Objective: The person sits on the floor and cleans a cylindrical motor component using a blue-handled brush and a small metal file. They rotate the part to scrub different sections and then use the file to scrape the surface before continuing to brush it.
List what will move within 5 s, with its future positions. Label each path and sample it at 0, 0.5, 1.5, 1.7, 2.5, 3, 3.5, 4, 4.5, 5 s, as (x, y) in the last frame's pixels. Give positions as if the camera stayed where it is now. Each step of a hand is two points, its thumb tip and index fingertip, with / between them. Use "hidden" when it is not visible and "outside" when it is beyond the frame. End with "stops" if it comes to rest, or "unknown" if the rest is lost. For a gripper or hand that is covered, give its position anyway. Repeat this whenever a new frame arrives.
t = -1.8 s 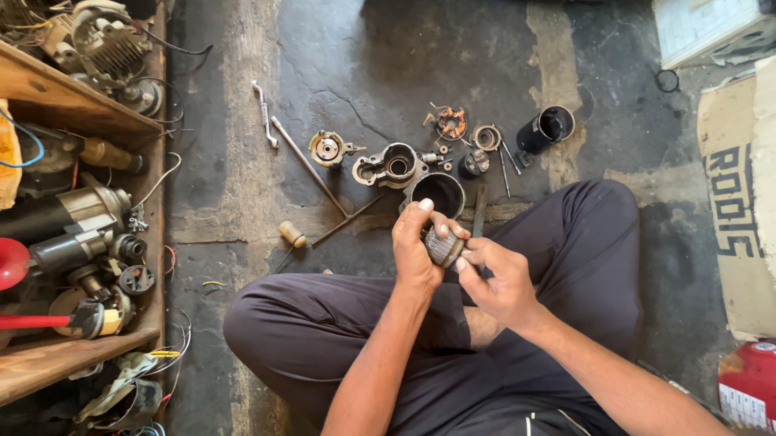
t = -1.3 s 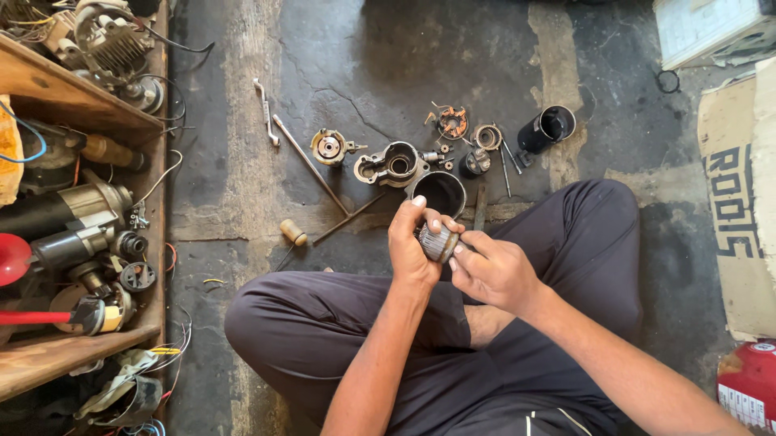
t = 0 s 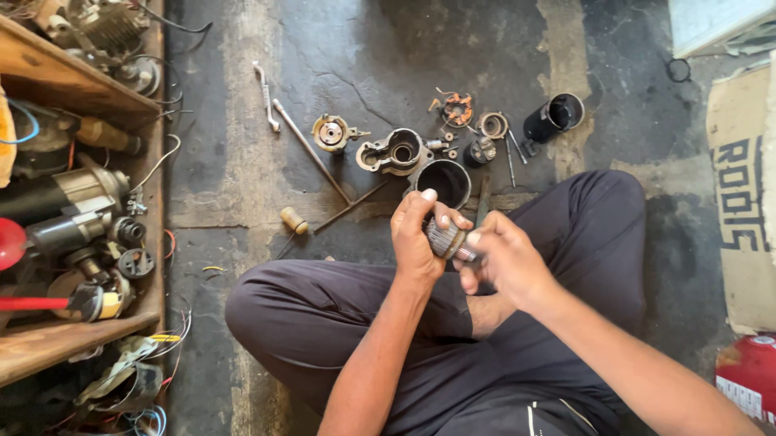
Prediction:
cylindrical motor armature: (446, 239) (450, 240) (445, 239) (446, 239) (444, 238) (445, 239) (451, 230) (453, 243) (453, 244) (437, 259)
dark sandpaper strip: (473, 260) (481, 258) (479, 245) (483, 255) hidden hidden hidden (478, 261) (481, 260) (526, 184)
left hand: (428, 193)/(424, 214) (432, 193)/(430, 216) (426, 194)/(424, 218) (427, 195)/(428, 217) (428, 194)/(426, 219) (431, 196)/(426, 222) (426, 196)/(435, 205) (446, 200)/(432, 222) (442, 200)/(429, 222) (413, 205)/(418, 229)
right hand: (468, 236)/(476, 241) (476, 237)/(480, 240) (459, 267)/(468, 246) (462, 263)/(466, 251) (465, 268)/(466, 256) (467, 266)/(469, 258) (468, 256)/(473, 247) (474, 244)/(480, 247) (475, 241)/(479, 246) (529, 197)/(533, 174)

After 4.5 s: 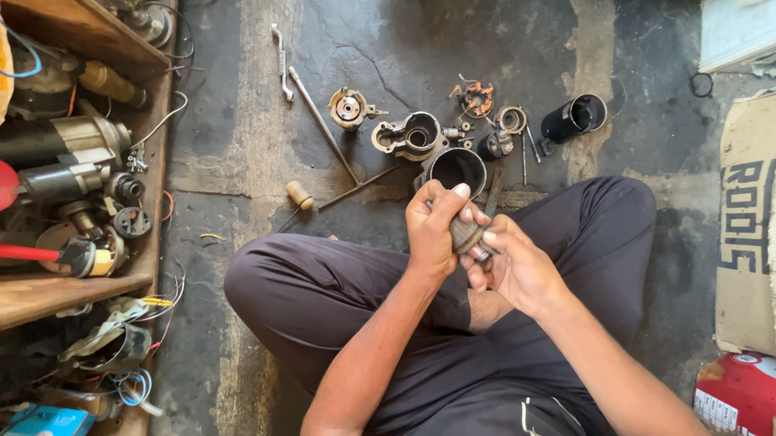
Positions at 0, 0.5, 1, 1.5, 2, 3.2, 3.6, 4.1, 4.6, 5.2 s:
cylindrical motor armature: (466, 235) (459, 250) (506, 346) (432, 156) (430, 154) (435, 150) (436, 151) (440, 152) stops
flat blue metal file blade: (493, 194) (493, 194) (493, 194) (495, 196) (529, 190) (451, 153) (451, 151) (461, 161) (465, 154) (468, 156)
dark sandpaper strip: (487, 253) (540, 181) (524, 162) stops
left hand: (461, 190)/(444, 211) (439, 192)/(441, 217) (513, 225)/(553, 260) (435, 132)/(418, 121) (440, 117)/(434, 114) (450, 120)/(433, 126) stops
right hand: (489, 234)/(492, 239) (548, 195)/(554, 172) (537, 206)/(549, 203) (485, 205)/(499, 198) (524, 204)/(535, 193) (462, 174)/(462, 167) stops

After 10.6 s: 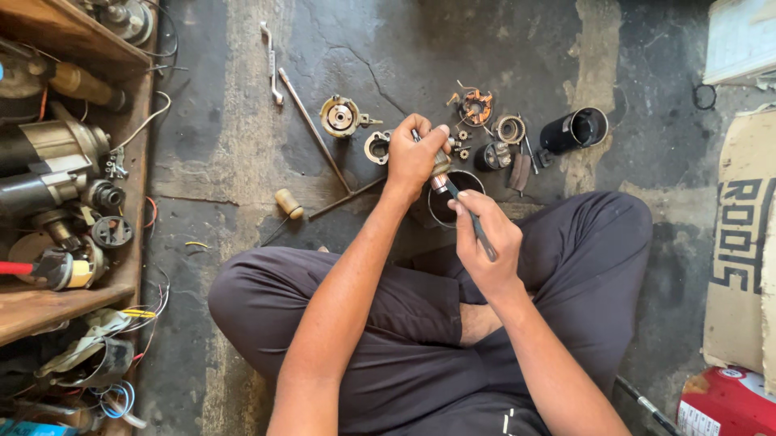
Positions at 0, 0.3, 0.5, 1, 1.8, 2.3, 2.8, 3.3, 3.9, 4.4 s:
cylindrical motor armature: (435, 162) (436, 162) (435, 162) (418, 163) (432, 160) stops
flat blue metal file blade: (472, 220) (472, 219) (471, 216) (482, 209) (475, 207) (470, 207) (470, 205) (468, 202) (470, 203) (470, 209)

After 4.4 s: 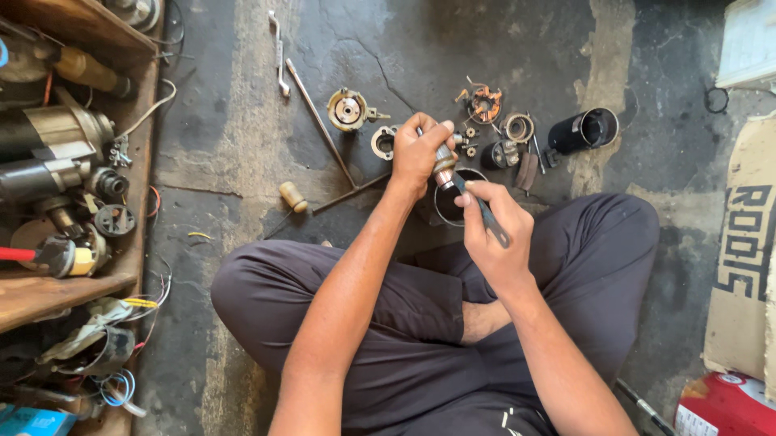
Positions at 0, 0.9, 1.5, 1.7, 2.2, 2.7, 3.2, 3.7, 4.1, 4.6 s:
left hand: (448, 121)/(432, 132) (449, 124)/(432, 135) (452, 123)/(430, 136) (452, 124)/(430, 137) (449, 123)/(427, 134) (449, 124)/(426, 135) (450, 124)/(431, 135) (448, 126)/(431, 115) stops

